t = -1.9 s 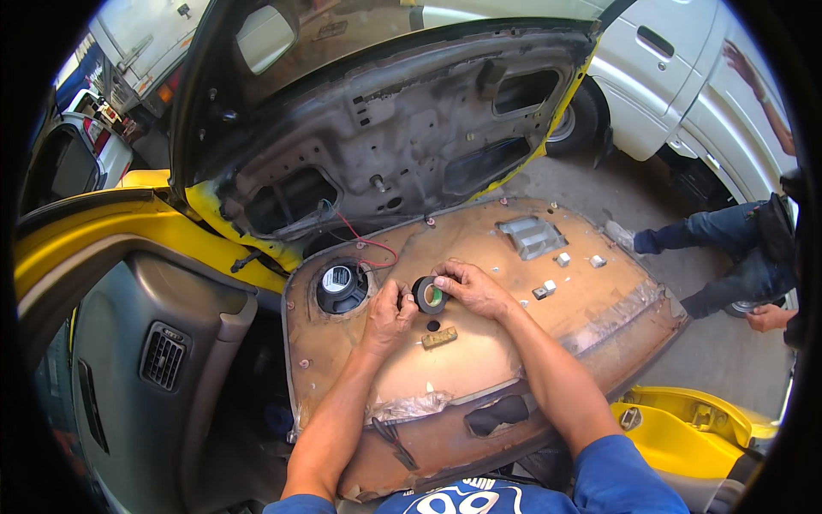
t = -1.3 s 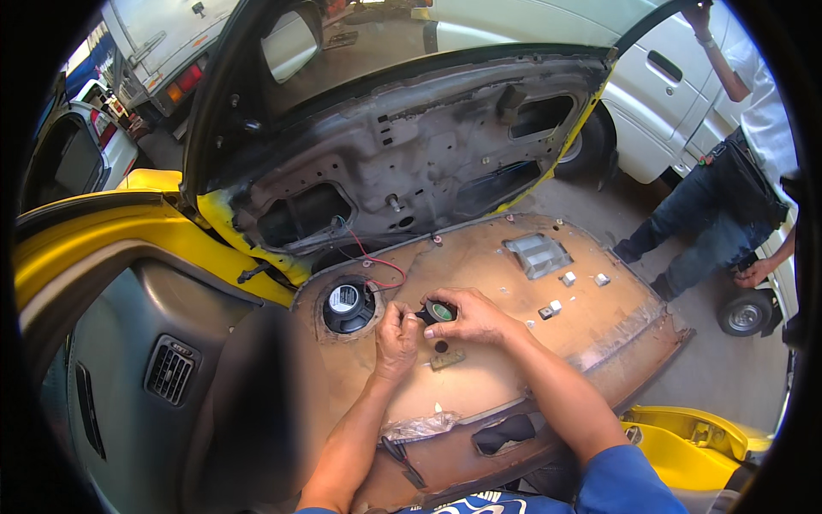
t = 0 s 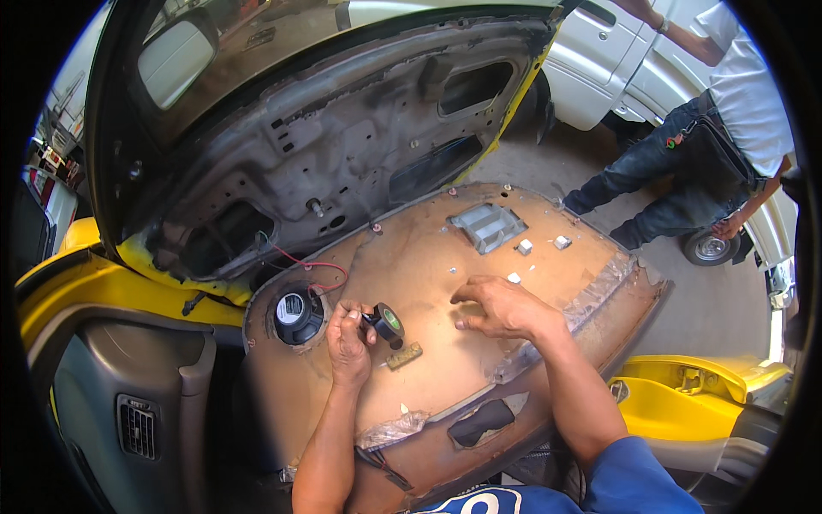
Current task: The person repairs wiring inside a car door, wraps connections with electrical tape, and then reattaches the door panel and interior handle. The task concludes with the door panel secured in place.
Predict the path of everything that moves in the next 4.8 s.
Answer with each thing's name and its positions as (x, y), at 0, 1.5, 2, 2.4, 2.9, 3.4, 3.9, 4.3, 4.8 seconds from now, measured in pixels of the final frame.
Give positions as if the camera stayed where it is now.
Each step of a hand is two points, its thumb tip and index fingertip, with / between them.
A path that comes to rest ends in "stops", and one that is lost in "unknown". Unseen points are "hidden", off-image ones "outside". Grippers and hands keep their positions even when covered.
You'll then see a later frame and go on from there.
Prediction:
black electrical tape roll: (388, 323) (395, 346) (412, 341) (422, 338) (431, 329) (404, 334) (409, 340) (414, 346) (412, 336)
left hand: (352, 309)/(359, 311) (358, 340)/(365, 335) (392, 328)/(396, 326) (411, 334)/(406, 327) (458, 339)/(432, 307) (430, 337)/(423, 324) (437, 334)/(419, 339) (431, 330)/(410, 334) (445, 343)/(414, 337)
right hand: (461, 325)/(458, 300) (487, 487)/(503, 463) (421, 347)/(414, 314) (422, 334)/(421, 326) (438, 309)/(435, 309) (443, 292)/(440, 291) (426, 368)/(402, 307) (432, 352)/(413, 315) (431, 348)/(428, 339)

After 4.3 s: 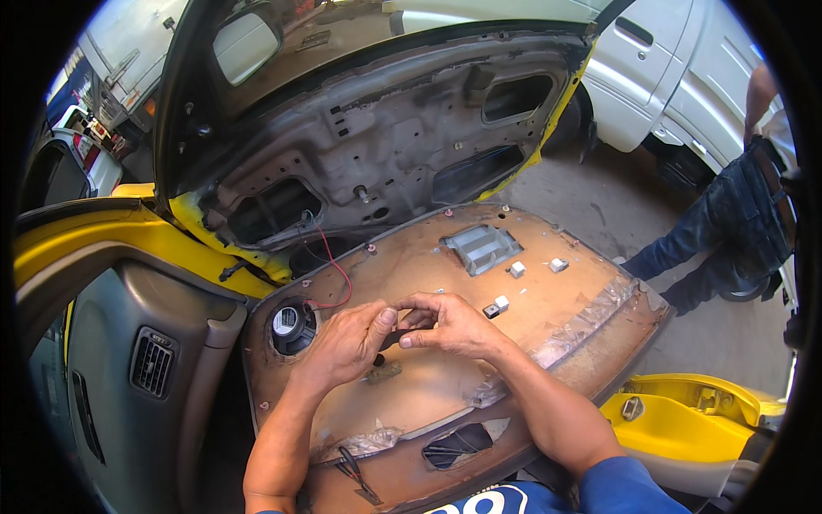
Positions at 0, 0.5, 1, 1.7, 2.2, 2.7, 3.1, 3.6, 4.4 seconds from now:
black electrical tape roll: (387, 339) (393, 337) (395, 403) (429, 409) stops
red and black speaker wire: (342, 271) (342, 271) (342, 271) (351, 280) (352, 279) (354, 277) (354, 275) (354, 277) (355, 282)
strip of black tape: hidden hidden (501, 247) (354, 223) (327, 224) (326, 225) (325, 227) hidden hidden
left hand: (392, 312)/(383, 325) (414, 340)/(393, 335) (415, 403)/(410, 382) (323, 230)/(316, 225) (330, 236)/(324, 227) (323, 230)/(326, 225) (320, 232)/(326, 228) (318, 223)/(327, 224) (322, 224)/(327, 222)
right hand: (399, 345)/(393, 312) (406, 348)/(407, 341) (495, 255)/(496, 249) (359, 227)/(357, 217) (331, 222)/(313, 213) (333, 221)/(308, 198) (332, 216)/(311, 193) (328, 214)/(316, 196) (330, 214)/(330, 204)

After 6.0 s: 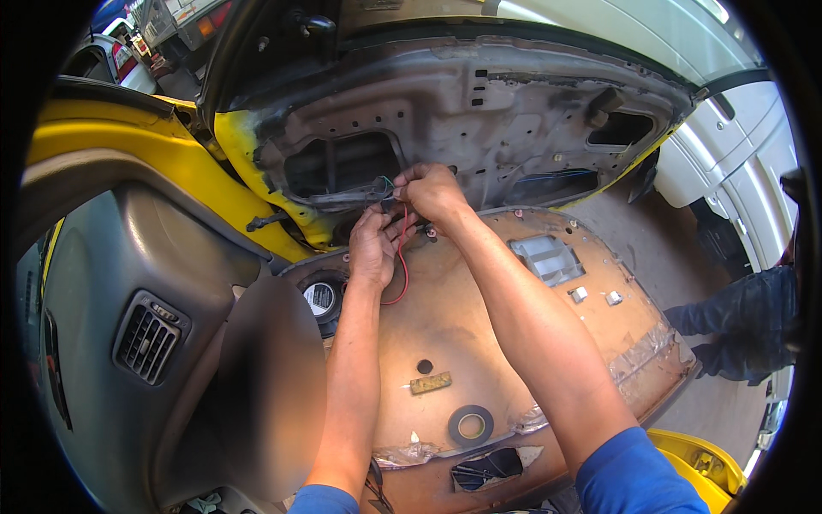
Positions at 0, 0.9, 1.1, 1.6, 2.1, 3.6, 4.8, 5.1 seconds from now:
strip of black tape: (389, 203) (399, 194) (402, 186) (400, 189) (409, 196) (403, 207) stops
left hand: (388, 216)/(392, 195) (390, 202)/(399, 196) (391, 188)/(401, 186) (389, 190)/(392, 190) (398, 196)/(400, 187) (368, 194)/(390, 201) (401, 204)/(395, 186) (401, 208)/(394, 193)
right hand: (397, 191)/(396, 187) (409, 185)/(408, 186) (409, 182)/(409, 186) (406, 181)/(411, 187) (418, 193)/(423, 203) (405, 213)/(413, 199) (402, 198)/(407, 199) (414, 199)/(422, 188)

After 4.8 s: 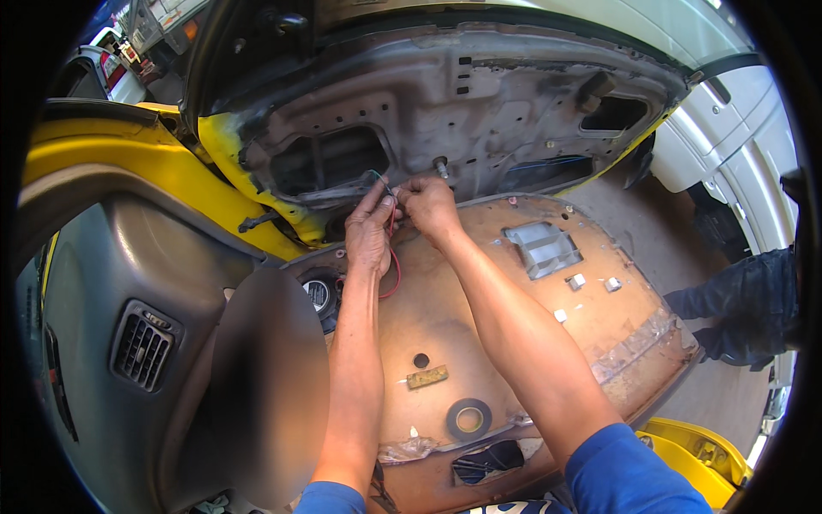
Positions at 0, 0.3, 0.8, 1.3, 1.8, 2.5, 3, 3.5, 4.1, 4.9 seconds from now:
left hand: (392, 197)/(385, 179) (392, 201)/(385, 186) (396, 204)/(379, 186) (397, 206)/(395, 198) (383, 197)/(385, 193) (389, 194)/(385, 197) (375, 192)/(378, 187) (373, 195)/(380, 195) (387, 196)/(387, 198) (381, 190)/(384, 192)
right hand: (393, 191)/(398, 191) (405, 192)/(413, 180) (411, 191)/(412, 175) (401, 198)/(400, 203) (406, 199)/(407, 198) (398, 207)/(401, 206) (399, 202)/(403, 202) (402, 204)/(406, 204) (401, 206)/(406, 207) (396, 207)/(399, 207)

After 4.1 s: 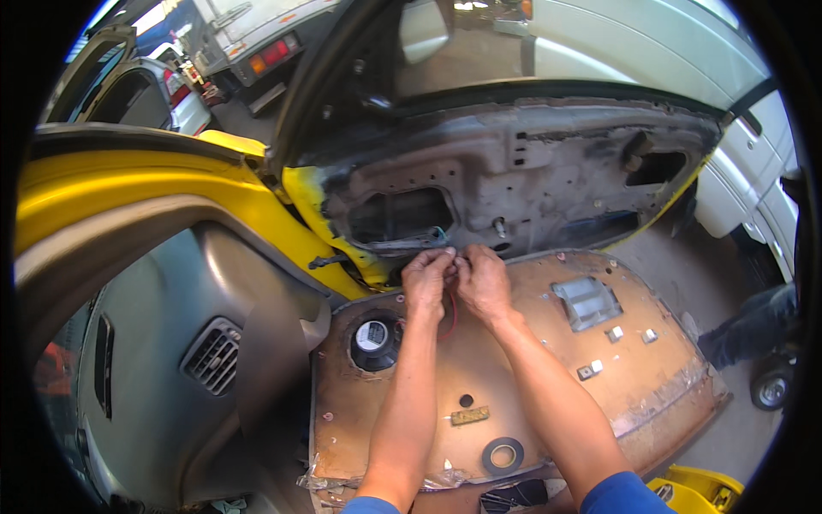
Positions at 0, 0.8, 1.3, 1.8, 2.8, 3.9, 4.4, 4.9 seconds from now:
black electrical tape roll: (502, 456) (502, 456) (502, 456) (500, 449) (534, 360) (534, 368) (540, 357) (519, 367)
red and black speaker wire: (455, 308) (457, 310) (464, 305) (486, 308) stops
left hand: (448, 249)/(448, 250) (443, 243)/(446, 245) (439, 241)/(444, 249) (495, 326)/(487, 316) (528, 388)/(527, 366) (536, 399)/(522, 377) (540, 390)/(533, 370) (537, 385)/(510, 379)
right hand: (460, 259)/(465, 260) (456, 260)/(459, 259) (477, 375)/(484, 362) (515, 424)/(516, 417) (557, 361)/(557, 348) (588, 365)/(587, 332) (565, 367)/(563, 357) (566, 359)/(568, 357)

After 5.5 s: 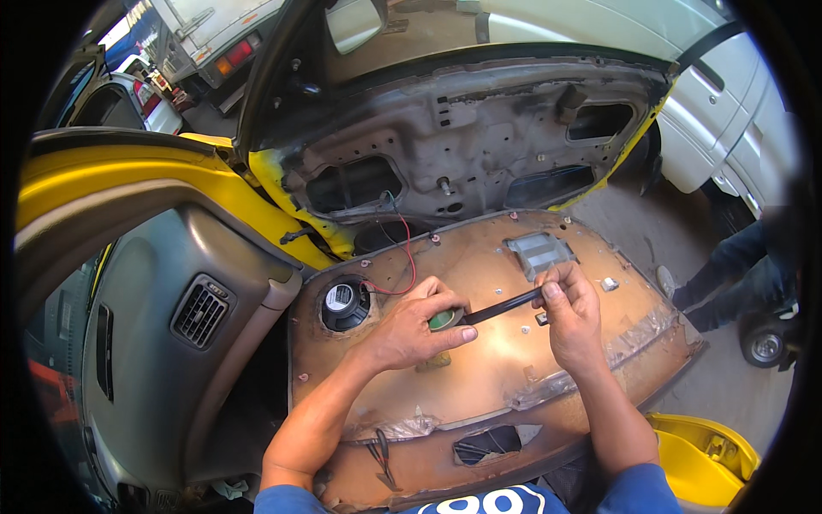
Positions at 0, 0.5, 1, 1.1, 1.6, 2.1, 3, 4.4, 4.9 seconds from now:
black electrical tape roll: (446, 317) hidden hidden hidden hidden (425, 314) (428, 339) (416, 393) (416, 393)
strip of black tape: hidden hidden hidden hidden hidden hidden hidden (430, 233) (386, 231)
left hand: (469, 328)/(462, 300) (465, 311)/(450, 314) (472, 302)/(442, 303) (470, 301)/(436, 303) (456, 295)/(430, 304) (446, 282)/(418, 300) (460, 358)/(437, 327) (379, 216)/(375, 211) (386, 218)/(385, 216)
right hand: (544, 283)/(543, 285) (525, 282)/(533, 262) (456, 332)/(455, 293) (453, 334)/(453, 303) (451, 334)/(456, 302) (451, 324)/(446, 296) (454, 351)/(452, 343) (442, 243)/(437, 232) (387, 232)/(384, 236)

